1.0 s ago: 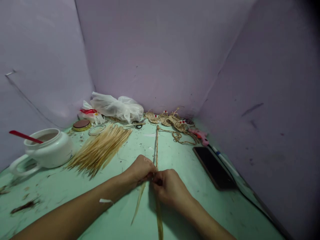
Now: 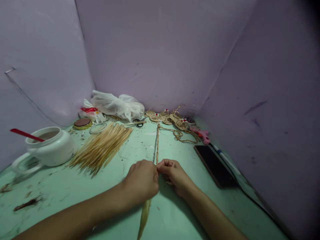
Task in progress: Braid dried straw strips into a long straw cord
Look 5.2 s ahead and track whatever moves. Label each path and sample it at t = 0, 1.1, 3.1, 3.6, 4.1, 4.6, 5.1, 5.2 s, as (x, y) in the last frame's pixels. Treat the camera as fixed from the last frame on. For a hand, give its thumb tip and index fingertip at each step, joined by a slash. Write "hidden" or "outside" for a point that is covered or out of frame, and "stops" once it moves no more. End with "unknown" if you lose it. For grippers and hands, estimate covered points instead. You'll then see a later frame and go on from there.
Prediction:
braided straw cord: (158, 155) (157, 158) (164, 153) (153, 144) (147, 131) (146, 125) (147, 128) (149, 127)
left hand: (156, 178)/(154, 183) (155, 173)/(153, 176) unknown
right hand: (157, 168)/(159, 170) (159, 176)/(158, 181) (159, 128)/(160, 128) (156, 122)/(157, 121) (164, 119)/(163, 114) (147, 127)/(147, 123) (155, 121)/(156, 119) (159, 117)/(159, 117)

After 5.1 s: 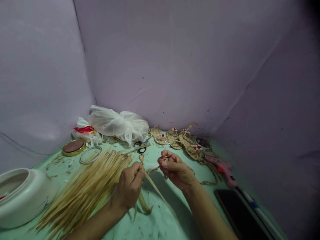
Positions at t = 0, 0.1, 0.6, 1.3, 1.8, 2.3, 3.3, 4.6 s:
braided straw cord: (151, 170) (153, 169) (150, 171) (159, 163) (166, 151) (148, 156) (152, 161) (148, 172)
left hand: (143, 170)/(140, 180) (143, 170)/(140, 180) (138, 165)/(135, 174) (133, 160)/(131, 168) (138, 162)/(137, 167) (127, 163)/(128, 167) (147, 194)/(151, 189) (141, 169)/(143, 174)
right hand: (163, 164)/(163, 156) (169, 158)/(167, 154) (158, 172)/(157, 170) (182, 156)/(189, 156) (200, 150)/(198, 147) (157, 158)/(150, 154) (152, 158)/(151, 163) (151, 176)/(153, 177)

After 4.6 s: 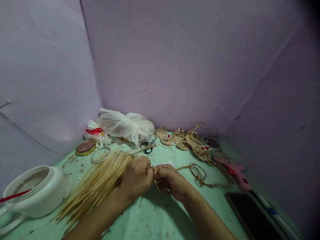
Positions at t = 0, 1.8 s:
braided straw cord: (154, 172) (174, 158)
left hand: (148, 169)/(149, 173) (169, 156)/(168, 155)
right hand: (157, 176)/(160, 177) (175, 154)/(174, 155)

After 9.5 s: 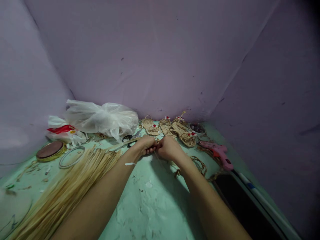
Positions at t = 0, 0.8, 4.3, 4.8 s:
single dried straw strip: (125, 144) (125, 144) (151, 152) (168, 157)
right hand: (157, 150)/(158, 151) (158, 148)/(159, 149) (153, 139)/(156, 141) (169, 152)/(164, 152)

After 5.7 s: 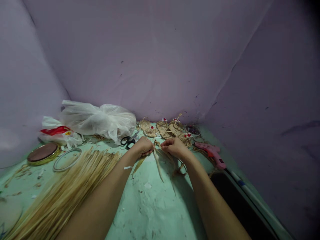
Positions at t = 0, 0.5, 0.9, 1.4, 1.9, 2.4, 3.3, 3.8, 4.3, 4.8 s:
single dried straw strip: (168, 159) (165, 160) (164, 161) (165, 166) (164, 166) hidden hidden hidden hidden hidden
right hand: (163, 149)/(160, 148) (158, 149)/(156, 152) (157, 149)/(156, 152) (157, 150)/(156, 151) (157, 149)/(157, 151) (157, 151)/(157, 152) (155, 148)/(156, 150) (155, 145)/(157, 147) (154, 146)/(157, 146) (155, 148)/(157, 147)

